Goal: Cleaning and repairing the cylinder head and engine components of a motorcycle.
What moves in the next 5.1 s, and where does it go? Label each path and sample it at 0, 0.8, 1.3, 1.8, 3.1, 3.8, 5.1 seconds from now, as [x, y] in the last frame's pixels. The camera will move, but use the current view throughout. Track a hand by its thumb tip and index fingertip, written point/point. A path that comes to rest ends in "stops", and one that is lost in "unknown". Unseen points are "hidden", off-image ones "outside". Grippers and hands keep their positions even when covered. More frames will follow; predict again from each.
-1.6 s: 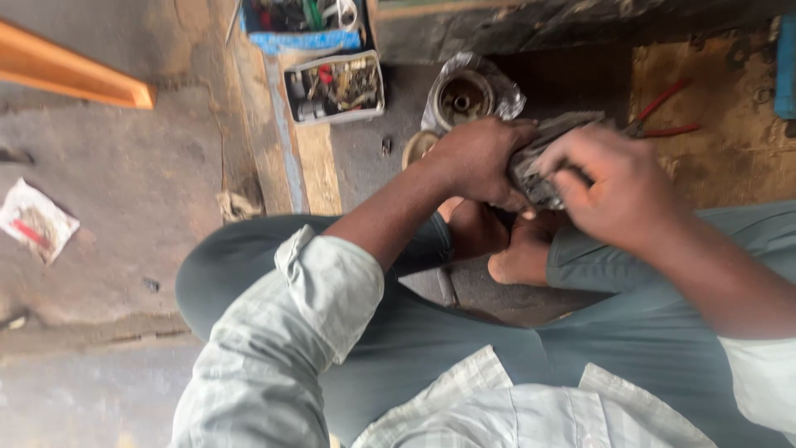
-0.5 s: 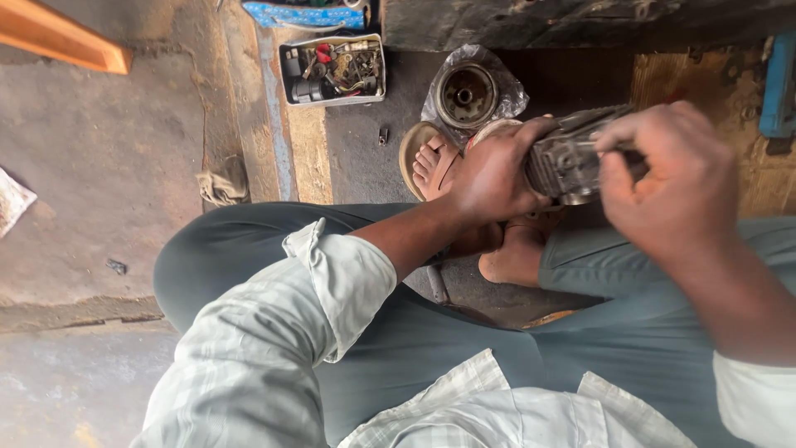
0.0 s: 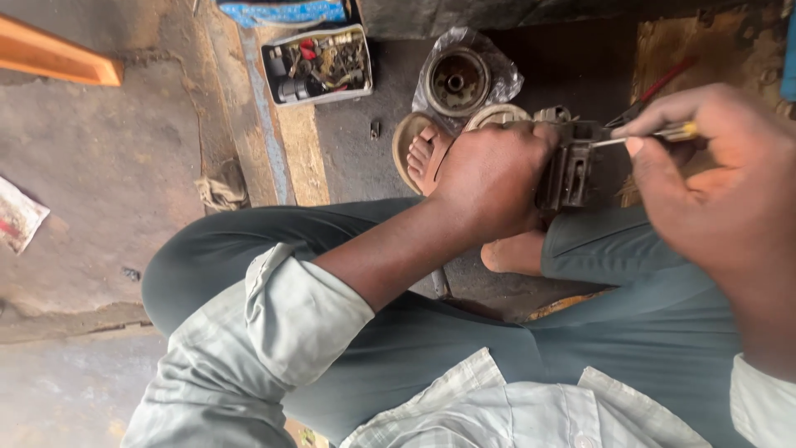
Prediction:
finned metal cylinder head: [560, 162] [567, 147] [563, 149] [567, 148] [568, 144] [569, 146] hidden
small yellow-handled screwdriver: [653, 136] [664, 118] hidden hidden hidden hidden hidden
left hand: [540, 197]/[536, 143] [556, 190]/[554, 125] [547, 188]/[556, 112] [552, 183]/[562, 102] [560, 190]/[561, 111] [569, 187]/[567, 104] [385, 136]/[350, 77]
right hand: [635, 131]/[643, 129] [655, 111]/[654, 101] [596, 155]/[598, 147] [618, 158]/[613, 155] [620, 156]/[607, 150] [611, 139]/[608, 137] unknown

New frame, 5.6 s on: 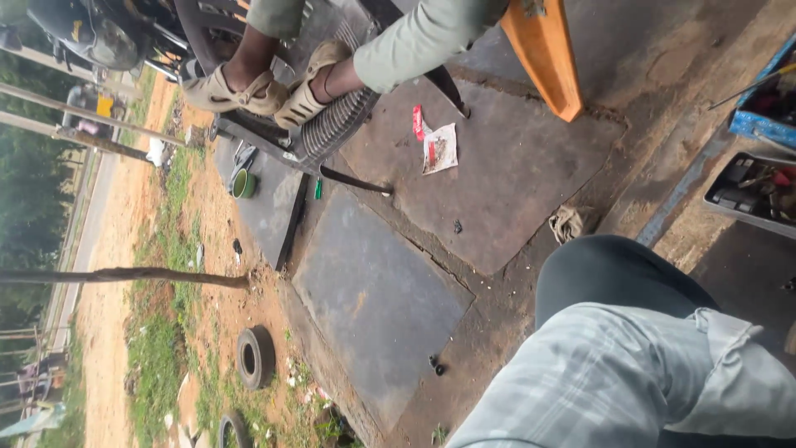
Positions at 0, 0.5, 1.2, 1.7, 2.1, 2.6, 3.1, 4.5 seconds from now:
left hand: [723, 265]/[747, 210] outside outside outside outside outside outside outside

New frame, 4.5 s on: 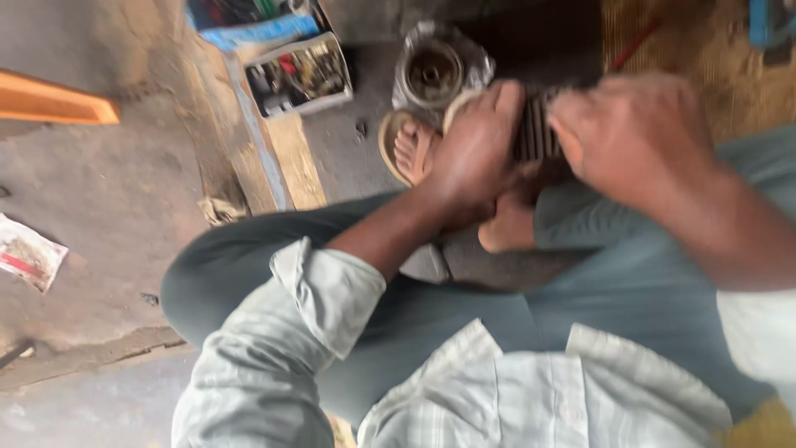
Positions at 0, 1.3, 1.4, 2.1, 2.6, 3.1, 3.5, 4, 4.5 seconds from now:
finned metal cylinder head: [532, 128] [543, 136] [544, 137] [537, 138] [540, 145] [532, 144] [534, 139] [531, 128] [530, 146]
small yellow-handled screwdriver: hidden [613, 71] [645, 87] [608, 121] [584, 143] [564, 147] [550, 150] [554, 148] [559, 146]
left hand: [542, 171]/[519, 108] [543, 171]/[517, 113] [545, 176]/[522, 111] [535, 175]/[520, 103] [520, 185]/[524, 62] [511, 189]/[514, 98] [503, 187]/[509, 103] [500, 175]/[503, 95] [491, 191]/[504, 111]
right hand: [559, 137]/[579, 145] [594, 105]/[602, 115] [625, 84]/[630, 79] [552, 164]/[567, 168] [569, 142]/[591, 132] [539, 161]/[567, 151] [551, 157]/[575, 147] [537, 161]/[551, 158] [553, 148]/[566, 140]

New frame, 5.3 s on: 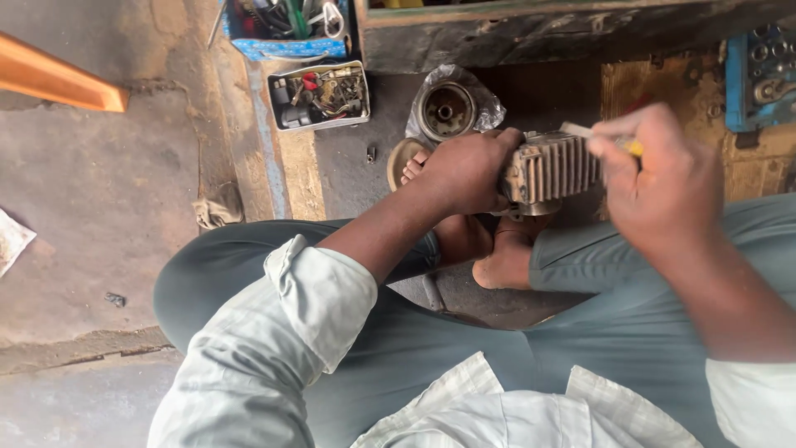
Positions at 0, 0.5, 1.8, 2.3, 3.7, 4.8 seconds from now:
finned metal cylinder head: [547, 169] [546, 167] [550, 180] [537, 170] [531, 168] [528, 167]
small yellow-handled screwdriver: [607, 139] [641, 141] [696, 137] [602, 164] [602, 154] [578, 170]
left hand: [501, 203]/[511, 142] [485, 187]/[506, 139] [527, 212]/[524, 164] [516, 194]/[507, 154] [509, 198]/[496, 152] [511, 200]/[496, 140]
right hand: [585, 139]/[607, 140] [615, 144]/[628, 130] [673, 141]/[673, 139] [586, 166]/[590, 153] [581, 154]/[577, 149] [570, 168]/[568, 162]

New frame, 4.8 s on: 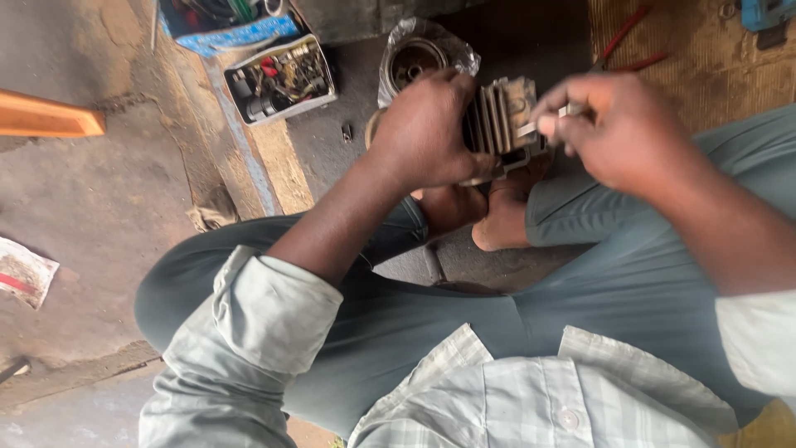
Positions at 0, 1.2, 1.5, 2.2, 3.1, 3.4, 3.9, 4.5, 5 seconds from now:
small yellow-handled screwdriver: [553, 116] [559, 114] [573, 95] [562, 105] [540, 134] [538, 131] [553, 85] [546, 86] hidden
left hand: [486, 161]/[462, 98] [487, 158]/[493, 69] [488, 154]/[496, 66] [484, 158]/[484, 69] stops
right hand: [543, 116]/[542, 109] [546, 120]/[552, 113] [555, 111]/[562, 101] [544, 108]/[550, 105] [529, 127]/[540, 116] [526, 128]/[542, 116] [541, 89]/[549, 88] [531, 90]/[542, 82] [523, 95]/[544, 98]

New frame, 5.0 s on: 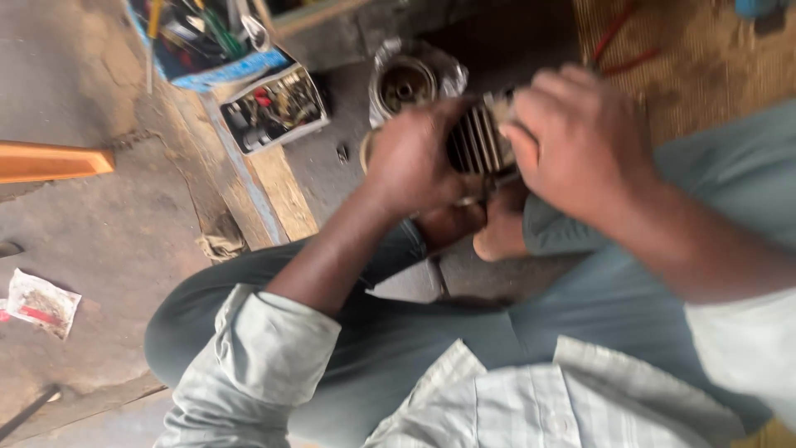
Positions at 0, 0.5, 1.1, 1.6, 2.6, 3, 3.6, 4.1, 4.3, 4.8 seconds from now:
finned metal cylinder head: [480, 139] [483, 136] [490, 138] [492, 137] [501, 142] [505, 143] [492, 152] [492, 149] [493, 151] [498, 152]
small yellow-handled screwdriver: hidden hidden [536, 106] [537, 108] [549, 122] [553, 127] [549, 140] [550, 142] [545, 133] [557, 100]
left hand: [480, 177]/[473, 92] [482, 172]/[471, 85] [484, 174]/[477, 92] [483, 175]/[478, 90] [402, 174]/[363, 107] [496, 187]/[491, 101] [485, 190]/[483, 105] stops
right hand: [507, 113]/[528, 115] [509, 115]/[537, 116] [521, 108]/[532, 103] [526, 116]/[535, 108] unknown

